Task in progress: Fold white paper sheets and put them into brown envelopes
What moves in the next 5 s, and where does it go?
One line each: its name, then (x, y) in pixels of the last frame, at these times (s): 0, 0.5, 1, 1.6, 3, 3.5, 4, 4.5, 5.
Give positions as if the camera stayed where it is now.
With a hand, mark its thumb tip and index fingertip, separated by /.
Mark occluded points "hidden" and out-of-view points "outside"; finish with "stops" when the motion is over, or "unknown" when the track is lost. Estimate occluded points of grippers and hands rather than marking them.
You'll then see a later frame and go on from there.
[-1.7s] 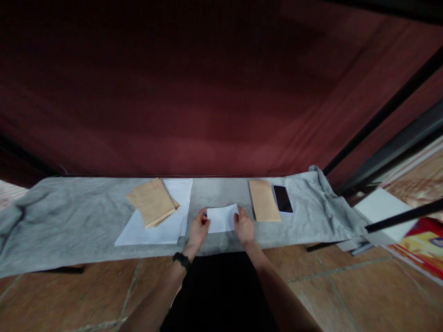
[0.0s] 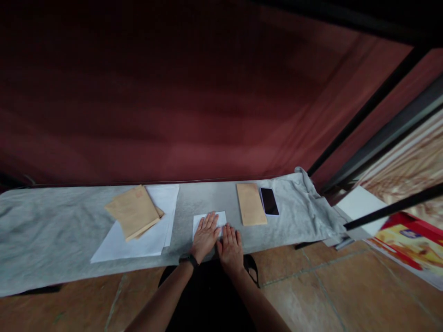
left hand: (219, 229)/(219, 218) (208, 233)/(210, 221) (209, 232)/(203, 219) (204, 240)/(199, 225) (219, 237)/(216, 222) (208, 232)/(205, 219) (219, 230)/(219, 219) (207, 216)/(211, 217) (205, 237)/(211, 234)
right hand: (219, 242)/(224, 229) (213, 229)/(215, 218) (217, 229)/(221, 216) (221, 243)/(226, 228) (224, 245)/(224, 232) (223, 245)/(223, 231) (223, 245)/(223, 232) (226, 244)/(225, 229) (233, 244)/(235, 227)

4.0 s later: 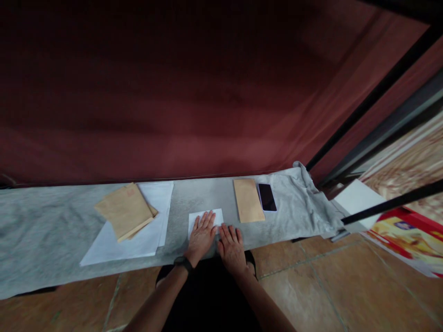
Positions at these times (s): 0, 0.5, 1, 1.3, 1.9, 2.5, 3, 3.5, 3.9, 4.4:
left hand: (214, 228)/(215, 216) (202, 214)/(206, 214) (200, 236)/(207, 233) (200, 241)/(208, 235) (222, 235)/(225, 225) (208, 231)/(206, 216) (203, 234)/(198, 220) (202, 246)/(200, 229) (202, 252)/(202, 239) (205, 255)/(203, 238)
right hand: (219, 243)/(218, 230) (221, 242)/(221, 227) (229, 242)/(231, 224) (227, 236)/(226, 223) (215, 249)/(215, 235) (214, 250)/(214, 234) (210, 233)/(212, 220) (214, 233)/(217, 219) (190, 235)/(187, 228) (199, 230)/(198, 219)

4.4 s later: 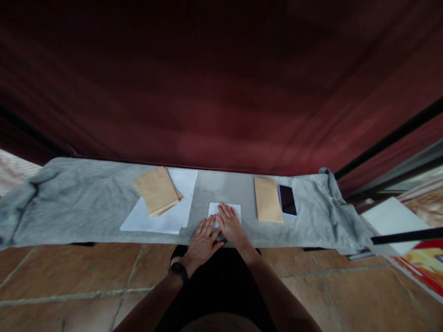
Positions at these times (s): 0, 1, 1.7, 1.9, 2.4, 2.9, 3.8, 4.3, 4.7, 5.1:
left hand: (223, 242)/(222, 226) (222, 240)/(226, 225) (240, 223)/(241, 211) (239, 218)/(241, 208) (226, 220)/(224, 207) (216, 225)/(211, 210) (230, 241)/(232, 227) (230, 241)/(233, 226) (231, 243)/(233, 227) (232, 246)/(232, 227)
right hand: (219, 218)/(218, 208) (236, 235)/(235, 222) (234, 238)/(234, 227) (234, 238)/(234, 226) (233, 238)/(234, 224) (236, 237)/(237, 222) (233, 226)/(231, 215) (236, 218)/(238, 207) (236, 232)/(234, 220) (237, 234)/(236, 221)

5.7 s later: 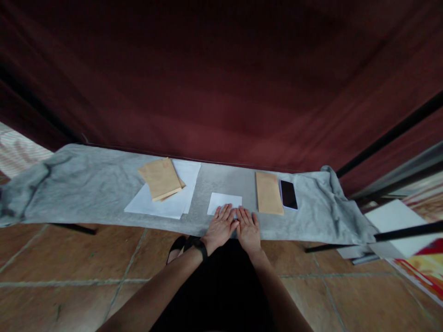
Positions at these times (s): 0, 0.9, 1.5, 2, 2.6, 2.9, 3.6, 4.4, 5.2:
left hand: (236, 223)/(235, 211) (218, 213)/(212, 199) (226, 226)/(232, 215) (211, 217)/(222, 212) (211, 215)/(219, 212) (216, 205)/(220, 198) (218, 207)/(215, 208) (227, 201)/(226, 205) (212, 200)/(209, 203)
right hand: (237, 222)/(236, 210) (237, 220)/(237, 209) (239, 205)/(237, 197) (243, 219)/(241, 208) (243, 220)/(242, 208) (240, 212)/(234, 209) (234, 223)/(236, 209) (220, 227)/(223, 209) (245, 216)/(245, 211)

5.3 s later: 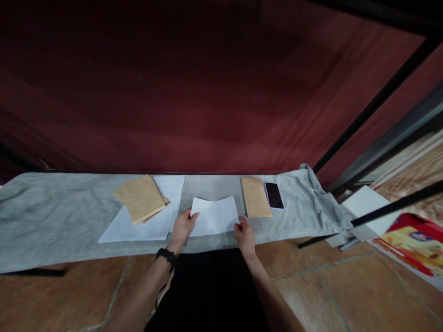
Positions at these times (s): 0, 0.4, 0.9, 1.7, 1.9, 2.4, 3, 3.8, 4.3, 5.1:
left hand: (199, 214)/(196, 217) (199, 216)/(197, 219) (202, 213)/(202, 215) (204, 210)/(201, 207) (205, 213)/(203, 213) (206, 226)/(198, 210) (211, 222)/(212, 210) (225, 242)/(218, 219) (217, 233)/(210, 217) (217, 222)/(211, 208)
right hand: (236, 225)/(236, 219) (238, 225)/(238, 219) (216, 232)/(218, 215) (223, 219)/(219, 215) (225, 220)/(224, 214) (229, 213)/(229, 203) (213, 223)/(213, 211) (228, 226)/(227, 213) stops

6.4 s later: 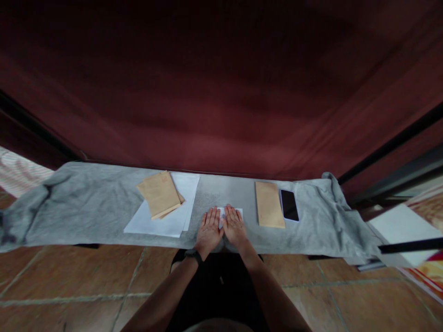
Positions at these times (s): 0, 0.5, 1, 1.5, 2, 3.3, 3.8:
left hand: (222, 226)/(219, 212) (226, 226)/(219, 211) (225, 226)/(219, 211) (226, 226)/(220, 210) (226, 226)/(219, 211) (245, 221)/(246, 211) (243, 228)/(245, 215)
right hand: (224, 221)/(224, 209) (231, 220)/(235, 208) (235, 222)/(241, 210) (238, 230)/(244, 217) (237, 237)/(238, 223) (237, 243)/(238, 228) (238, 243)/(239, 230)

